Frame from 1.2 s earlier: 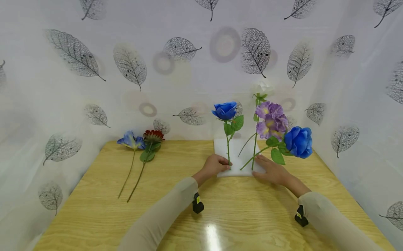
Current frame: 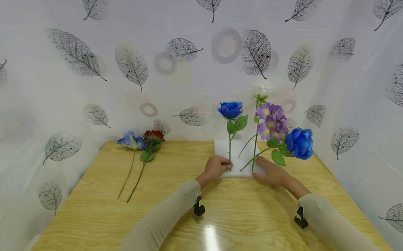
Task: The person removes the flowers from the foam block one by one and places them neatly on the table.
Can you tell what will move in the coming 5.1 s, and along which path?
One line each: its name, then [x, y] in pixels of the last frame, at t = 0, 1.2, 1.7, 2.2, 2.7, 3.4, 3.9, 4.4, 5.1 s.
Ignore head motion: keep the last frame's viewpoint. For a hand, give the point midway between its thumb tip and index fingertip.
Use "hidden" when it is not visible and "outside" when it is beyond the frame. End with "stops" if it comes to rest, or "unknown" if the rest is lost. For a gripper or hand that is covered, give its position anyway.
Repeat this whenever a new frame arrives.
small blue rose: [230, 125] [231, 119] [222, 121] [201, 121] [182, 124] [170, 132] [167, 138] [164, 143] [162, 145]
left hand: [232, 167] [221, 163] [206, 165] [186, 165] [170, 167] [155, 175] [152, 180] [150, 184] [149, 186]

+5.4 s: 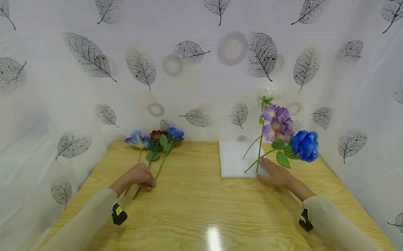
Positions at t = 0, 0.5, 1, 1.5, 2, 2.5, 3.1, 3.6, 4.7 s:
left hand: [155, 185] [153, 185] [152, 184] [152, 184] [152, 185] [153, 185] [154, 182] [159, 171] [227, 149]

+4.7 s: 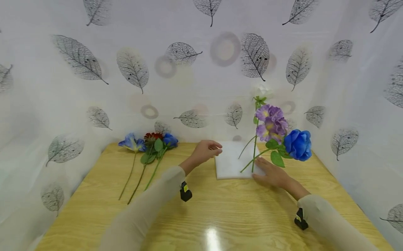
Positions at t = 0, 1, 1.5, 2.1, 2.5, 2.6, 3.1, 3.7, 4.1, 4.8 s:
purple flower: [267, 128] [267, 128] [267, 128] [267, 127] [266, 127] [264, 125] [256, 114] [250, 111] [251, 111] [229, 106]
left hand: [222, 150] [239, 155] [240, 156] [241, 157] [241, 156] [241, 156] [240, 153] [233, 150] [226, 150] [204, 155]

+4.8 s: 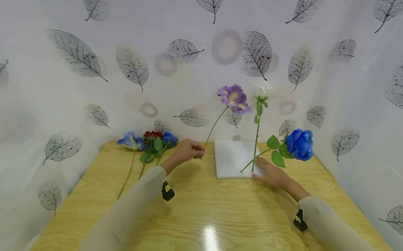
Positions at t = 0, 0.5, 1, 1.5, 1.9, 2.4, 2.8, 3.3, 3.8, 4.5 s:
purple flower: [230, 105] [211, 115] [195, 122] [188, 130] [185, 135] [181, 138] [178, 141] stops
left hand: [204, 154] [183, 163] [167, 171] [159, 177] [156, 181] [155, 184] stops

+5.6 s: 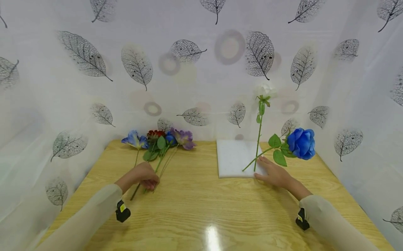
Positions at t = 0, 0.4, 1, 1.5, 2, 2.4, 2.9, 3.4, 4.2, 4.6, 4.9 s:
left hand: [157, 183] [157, 179] [174, 158] [204, 154] [232, 158] [245, 166] [248, 169] stops

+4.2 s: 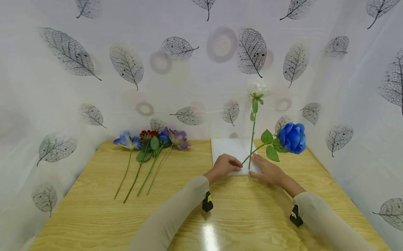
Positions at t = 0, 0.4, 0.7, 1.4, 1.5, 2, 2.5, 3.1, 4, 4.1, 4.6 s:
large blue rose: [277, 142] [276, 141] [274, 142] [272, 136] [273, 136] [276, 125] [260, 121] [239, 116] [221, 120] [219, 121] [210, 125]
left hand: [242, 168] [241, 167] [242, 168] [242, 167] [242, 166] [238, 164] [226, 162] [209, 161] [186, 166] [184, 167] [173, 171]

